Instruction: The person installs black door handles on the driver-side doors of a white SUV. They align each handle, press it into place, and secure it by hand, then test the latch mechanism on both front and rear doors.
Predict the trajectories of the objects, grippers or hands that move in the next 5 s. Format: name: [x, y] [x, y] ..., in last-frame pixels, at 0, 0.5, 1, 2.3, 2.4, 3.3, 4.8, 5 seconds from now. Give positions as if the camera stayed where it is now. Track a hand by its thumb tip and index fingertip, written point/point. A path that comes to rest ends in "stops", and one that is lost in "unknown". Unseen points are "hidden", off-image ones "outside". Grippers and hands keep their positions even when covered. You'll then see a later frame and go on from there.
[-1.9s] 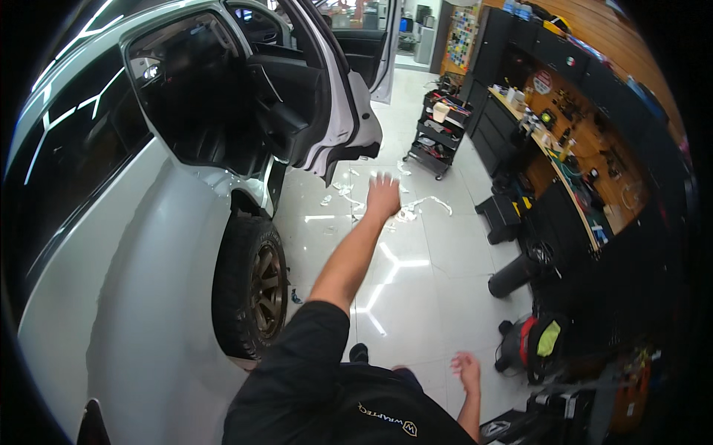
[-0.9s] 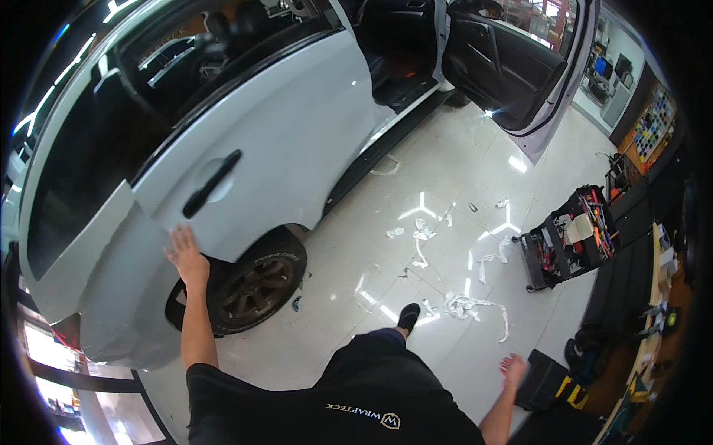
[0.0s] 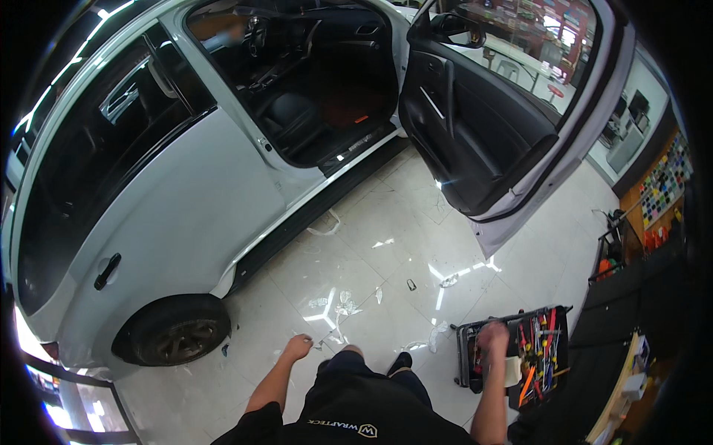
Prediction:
white SUV front door: [490, 122] [489, 123] [491, 131] [333, 96] [335, 95] [338, 100] [354, 99] [372, 101]
left hand: [314, 343]/[312, 341] [337, 334]/[332, 335] [330, 318]/[328, 315] [281, 151]/[276, 166] [282, 149]/[278, 165] [227, 112]/[200, 114] [403, 319]/[401, 328] [378, 257]/[361, 262]
right hand: [493, 328]/[490, 329] [539, 197]/[543, 189] [547, 192]/[555, 187] [429, 211]/[424, 208] [408, 180]/[404, 176] [292, 81]/[291, 86] [296, 86]/[292, 92] [318, 85]/[311, 91]

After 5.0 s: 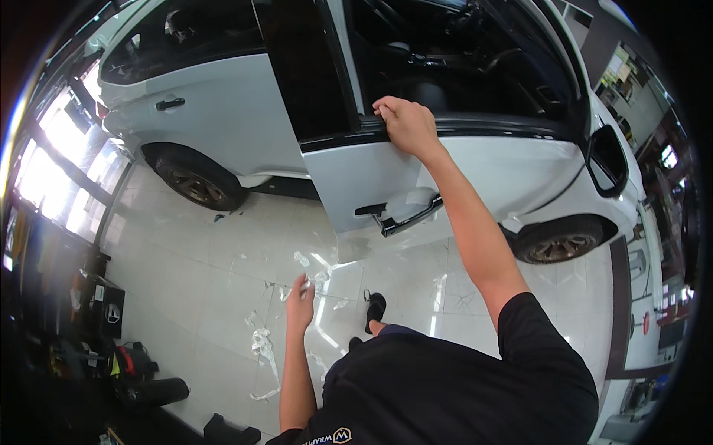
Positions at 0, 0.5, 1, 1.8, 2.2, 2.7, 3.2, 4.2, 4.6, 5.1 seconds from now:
white SUV front door: [459, 167] [443, 195] [452, 208] [444, 159] [444, 111] stops
left hand: [313, 289]/[303, 277] [370, 288]/[356, 283] [373, 319]/[359, 321] [321, 225]/[321, 233] [342, 200]/[336, 206] [351, 378]/[353, 371] [356, 301]/[353, 304] [327, 268]/[326, 274] [296, 255]/[297, 260] [353, 280]/[353, 285]
right hand: [383, 107]/[376, 107] [475, 152]/[460, 138] [506, 322]/[499, 323] [495, 365]/[494, 367] [472, 343]/[470, 344] [463, 348]/[462, 349] [454, 331]/[452, 332] [430, 157]/[427, 164] [395, 56]/[397, 68] [379, 88]/[376, 98]

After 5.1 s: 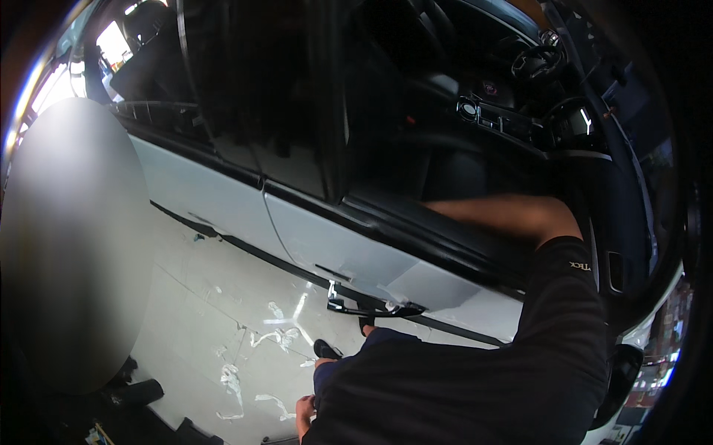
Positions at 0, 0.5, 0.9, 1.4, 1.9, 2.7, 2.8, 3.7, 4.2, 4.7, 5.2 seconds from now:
white SUV front door: [418, 267] [418, 267] [418, 267] [418, 267] [418, 267] [418, 267] [418, 267] [480, 294] [446, 259] [449, 308] [432, 382]
left hand: [313, 394]/[313, 394] [287, 378]/[289, 380] [284, 378]/[285, 381] [307, 358]/[306, 360] [315, 354]/[315, 356] [314, 349]/[314, 353] [316, 345]/[315, 350] [320, 338]/[317, 339] [290, 267]/[291, 257] [317, 273]/[311, 284] [303, 404]/[302, 401]
right hand: [390, 209]/[384, 211] [409, 240]/[395, 231] [483, 262]/[472, 258] [533, 270]/[525, 264] [533, 281]/[529, 283] [526, 250]/[521, 252] [541, 230]/[535, 235] [578, 287]/[567, 288] [572, 258]/[568, 256] [587, 232]/[585, 223] [443, 399]/[451, 376]

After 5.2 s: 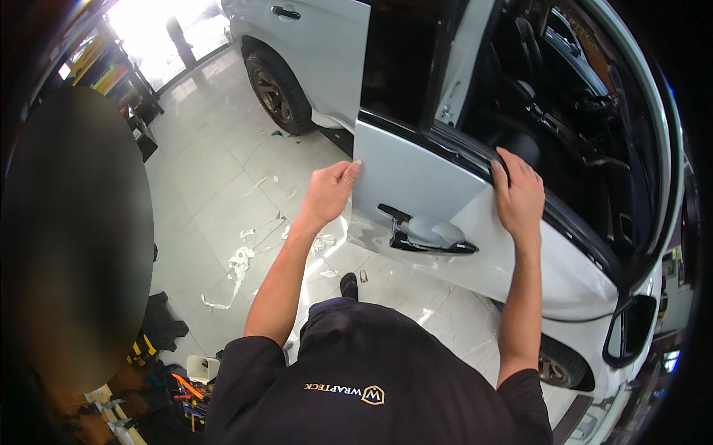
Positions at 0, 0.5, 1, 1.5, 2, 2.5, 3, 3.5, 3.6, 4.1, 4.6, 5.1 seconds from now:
white SUV front door: [474, 206] [452, 292] [455, 328] [454, 337] [445, 347] [448, 344] [451, 341] [459, 321] [460, 318] [458, 300] [453, 295] [451, 290]
left hand: [355, 163]/[345, 181] [317, 230]/[304, 237] [302, 268]/[299, 272] [306, 262]/[298, 258] [310, 268]/[304, 258] [314, 262]/[305, 255] [309, 273]/[300, 261] [301, 268]/[289, 262] [299, 271]/[288, 264] [292, 267]/[282, 265] [287, 270]/[283, 262] [282, 265]/[285, 260]
right hand: [496, 164]/[501, 152] [486, 240]/[492, 222] [490, 262]/[492, 241] [495, 246]/[494, 225] [497, 241]/[495, 227] [497, 239]/[496, 225] [494, 241]/[494, 224] [488, 247]/[490, 226] [488, 248]/[489, 227] [483, 247]/[482, 228] [480, 255]/[481, 233] [479, 254]/[481, 233]

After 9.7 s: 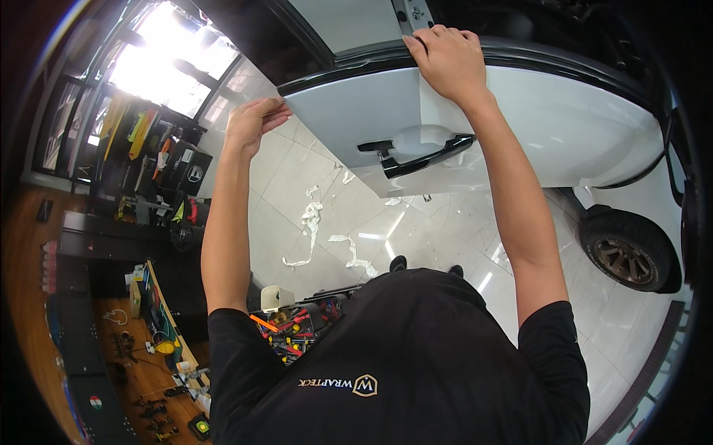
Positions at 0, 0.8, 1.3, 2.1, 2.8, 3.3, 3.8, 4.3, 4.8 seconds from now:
strip of white masking tape: [452, 160] [452, 160] [452, 160] [452, 160] [452, 160] [452, 160] [452, 164] [463, 161] [473, 163]
left hand: [276, 99]/[282, 102] [278, 99]/[281, 103] [277, 99]/[281, 103] [274, 101]/[279, 103] [283, 99]/[284, 101] [296, 86]/[307, 98] [287, 89]/[307, 98] [273, 94]/[290, 96] [273, 95]/[288, 101]
right hand: [408, 41]/[418, 36] [409, 42]/[420, 38] [408, 41]/[420, 39] [405, 42]/[416, 39] [417, 43]/[423, 36] [510, 122]/[509, 117] [472, 151]/[460, 155] [462, 156]/[457, 158] [471, 168]/[462, 164]

